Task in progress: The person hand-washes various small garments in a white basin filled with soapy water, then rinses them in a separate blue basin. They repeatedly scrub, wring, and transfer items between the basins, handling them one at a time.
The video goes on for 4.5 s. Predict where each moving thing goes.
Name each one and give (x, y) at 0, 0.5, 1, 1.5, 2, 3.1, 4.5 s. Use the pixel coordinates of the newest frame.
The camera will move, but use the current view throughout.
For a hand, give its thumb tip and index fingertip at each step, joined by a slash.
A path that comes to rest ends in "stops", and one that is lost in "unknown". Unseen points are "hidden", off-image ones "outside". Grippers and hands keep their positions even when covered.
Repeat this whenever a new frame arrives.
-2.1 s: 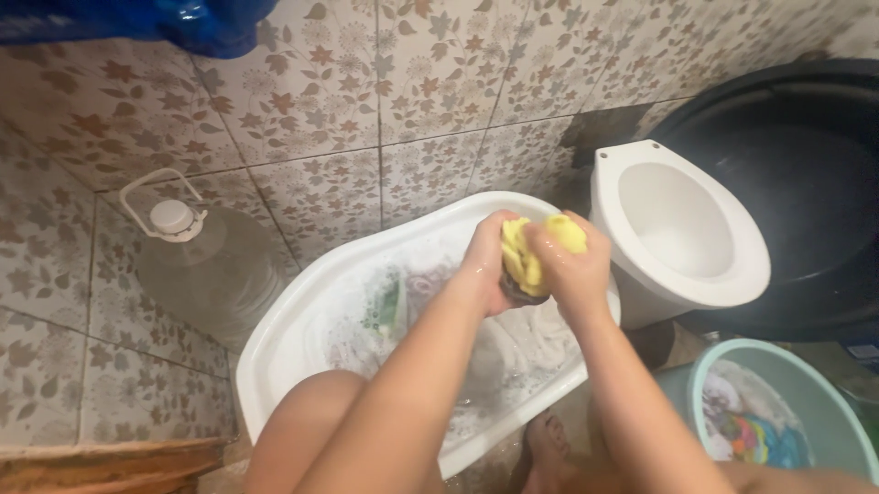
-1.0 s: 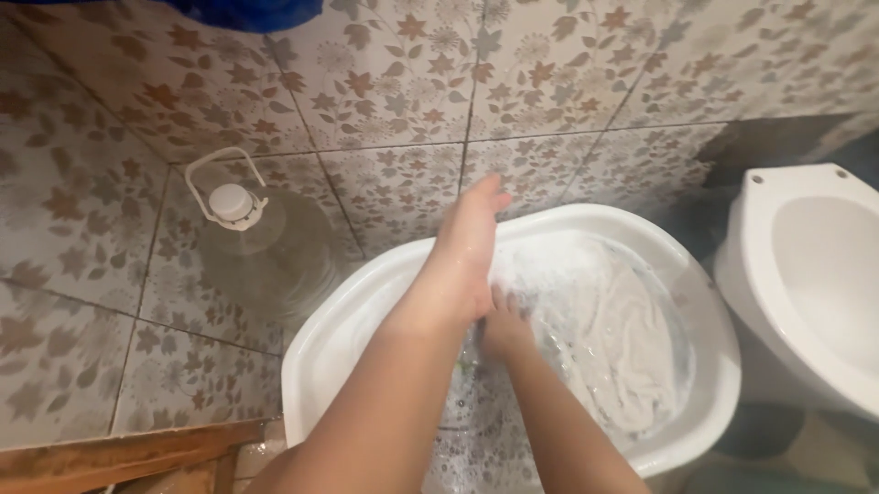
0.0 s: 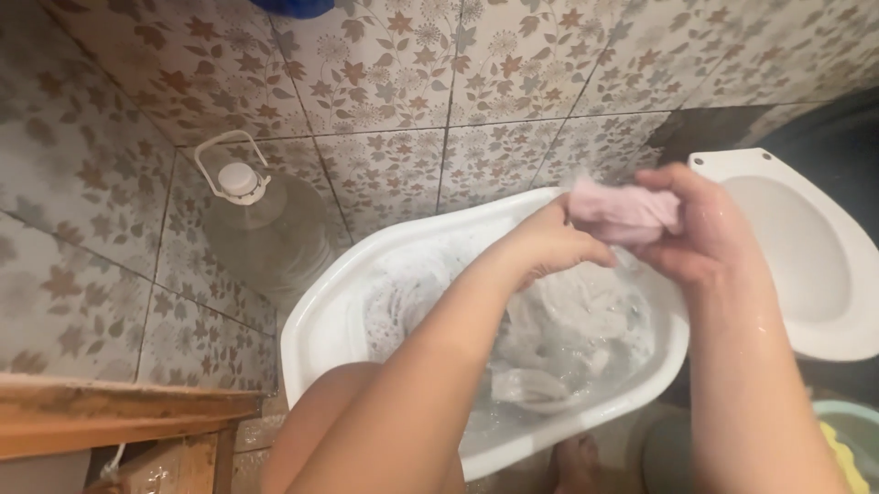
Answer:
pale pink garment: (624, 213) (596, 254) (747, 373) (878, 476) hidden hidden outside
left hand: (604, 255)/(581, 207) (625, 236)/(561, 216) (589, 226)/(574, 248) (573, 262)/(546, 262) (452, 213)/(432, 225) (464, 220)/(442, 221) outside
right hand: (652, 177)/(627, 180) (623, 226)/(575, 231) (612, 216)/(586, 233) (864, 416)/(851, 404) (416, 377)/(394, 329) (512, 363)/(501, 370) outside

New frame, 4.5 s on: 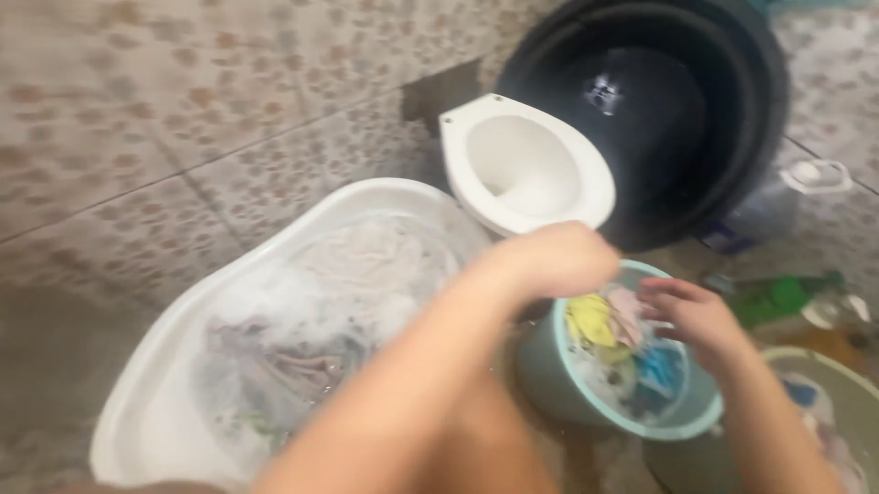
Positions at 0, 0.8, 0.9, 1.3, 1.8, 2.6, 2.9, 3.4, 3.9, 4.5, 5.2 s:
yellow cloth: (591, 320) (677, 284) (684, 277) (605, 302) (656, 300) (823, 296) (728, 255) outside outside stops
blue zigzag cloth: (659, 368) (659, 368) (659, 368) (659, 368) (659, 368) (659, 368) (659, 368) (659, 368) (659, 368) (791, 296) (615, 348)
left hand: (589, 279)/(585, 278) (665, 293)/(623, 256) (661, 272)/(654, 257) (706, 278)/(670, 260) (658, 317)/(641, 301) (795, 329)/(752, 264) (703, 261)/(689, 280) (793, 264)/(768, 300) (663, 242)/(674, 272) (703, 302)/(703, 298) (643, 294)/(647, 264)
right hand: (656, 299)/(646, 288) (672, 291)/(661, 278) (695, 287)/(690, 272) (704, 320)/(722, 318) (649, 347)/(647, 352) (773, 288)/(730, 268) (721, 279)/(718, 298) outside (603, 364)/(628, 330) (804, 263)/(805, 277) (575, 366)/(573, 361)

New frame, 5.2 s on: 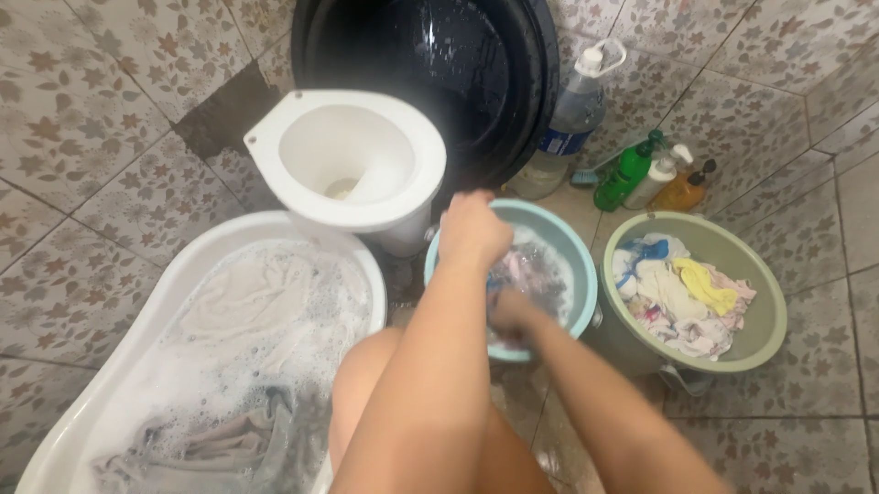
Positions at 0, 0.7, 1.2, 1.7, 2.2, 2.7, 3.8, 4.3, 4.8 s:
pale pink garment: (519, 266) (519, 266) (519, 266) (519, 266) (552, 232) (589, 193) (554, 206) (571, 189) (524, 207)
gray garment: hidden hidden hidden (490, 310) (490, 288) (586, 128) (565, 167) (557, 160) (555, 172)
blue zigzag cloth: (494, 291) (561, 191) (587, 185) (696, 229) (654, 258) stops
left hand: (497, 229)/(491, 197) (572, 184)/(559, 143) (516, 185)/(538, 192) (478, 177)/(504, 201) (445, 189)/(467, 209) (562, 217)/(552, 183) (530, 230)/(495, 183) (618, 193)/(536, 146) (512, 179)/(533, 182)
right hand: (488, 308)/(486, 303) (567, 161)/(539, 167) (536, 180)/(553, 202) (663, 243)/(716, 234) (503, 326)/(508, 308) (631, 115)/(633, 92) (603, 176)/(561, 171) (599, 160)/(564, 158) (534, 179)/(530, 185)

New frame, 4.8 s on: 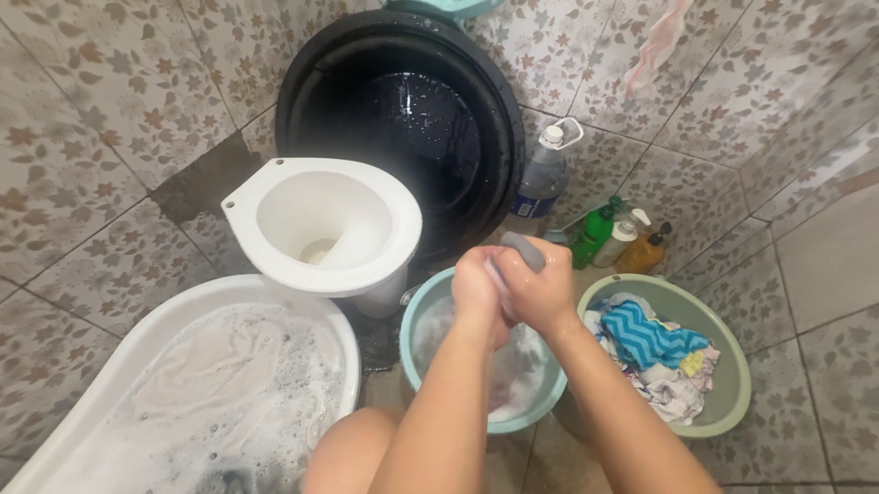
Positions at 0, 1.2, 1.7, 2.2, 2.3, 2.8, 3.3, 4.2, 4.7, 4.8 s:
pale pink garment: (496, 279) (662, 374) (662, 374) (662, 374) (662, 374) (662, 374) (662, 374) hidden hidden hidden
gray garment: (522, 251) (688, 354) stops
lavender and peach garment: hidden (490, 369) (508, 281) (480, 373) (485, 386) (536, 251) (519, 256) (523, 331) (627, 339) (630, 347)
left hand: (485, 249)/(505, 251) (470, 291)/(451, 288) (501, 293)/(485, 260) (474, 336)/(464, 314) (474, 333)/(457, 308) (487, 258)/(477, 224) (560, 259)/(499, 209) (523, 256)/(548, 275) (559, 243)/(548, 260) (557, 244)/(548, 259)
right hand: (504, 252)/(502, 257) (495, 328)/(491, 347) (566, 227)/(571, 239) (475, 379)/(481, 367) (479, 367)/(486, 360) (625, 233)/(604, 216) (551, 238)/(513, 229) (504, 333)/(527, 327) (602, 346)/(635, 318) (595, 348)/(625, 321)

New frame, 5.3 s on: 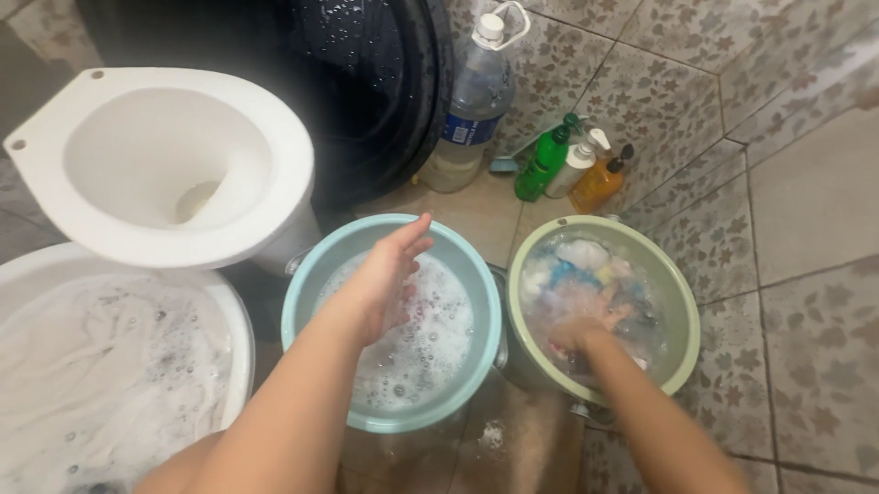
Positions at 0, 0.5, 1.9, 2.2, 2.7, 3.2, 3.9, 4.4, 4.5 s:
cream multicolored garment: hidden (377, 299) (442, 239) (436, 228) (412, 250) (420, 323) (597, 353) hidden hidden
left hand: (424, 217)/(427, 242) (374, 192)/(403, 226) (443, 261)/(413, 171) (427, 200)/(399, 180) (428, 218)/(389, 200) (451, 253)/(467, 282) (423, 200)/(415, 220) (369, 210)/(374, 230) (363, 210)/(365, 226)
right hand: (551, 340)/(547, 293) (513, 248)/(521, 239) (462, 204)/(413, 201) (475, 177)/(440, 176) (461, 178)/(425, 195) (358, 346)/(375, 355) (555, 323)/(612, 300) (544, 317)/(559, 314) (510, 295)/(524, 300)

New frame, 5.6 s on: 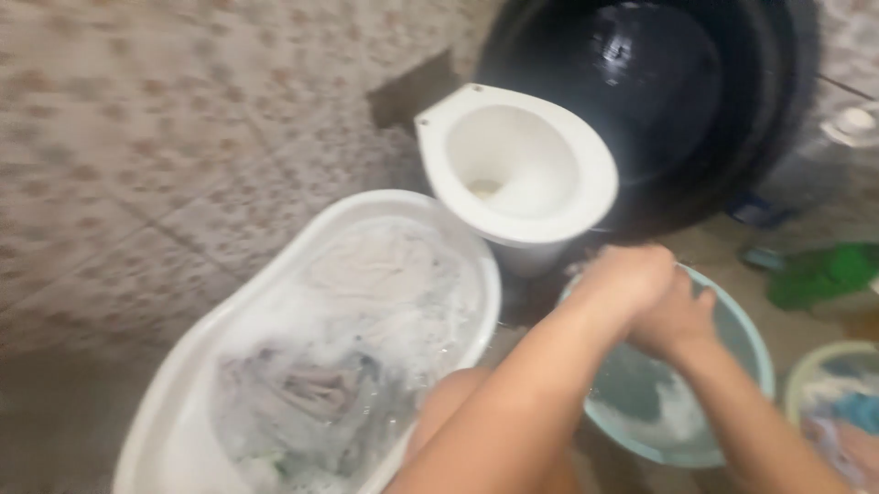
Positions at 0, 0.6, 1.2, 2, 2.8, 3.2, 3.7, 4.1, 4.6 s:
large purple and green patterned cloth: (291, 464) (291, 464) (171, 389) (93, 328) (275, 409) (157, 180) (174, 303) (168, 304) (180, 271)
left hand: (644, 255)/(611, 253) (181, 397)/(169, 375) (209, 454)/(198, 375) (62, 302)/(60, 244) (196, 384)/(204, 350) (274, 356)/(266, 329) (141, 249)/(158, 227) outside/(82, 241) (100, 237)/(136, 201)
right hand: (605, 312)/(626, 258) (327, 425)/(314, 388) (224, 257)/(208, 261) (215, 296)/(187, 182) (311, 341)/(303, 347) outside (310, 293)/(304, 335) (229, 246)/(237, 248) (262, 212)/(241, 230)

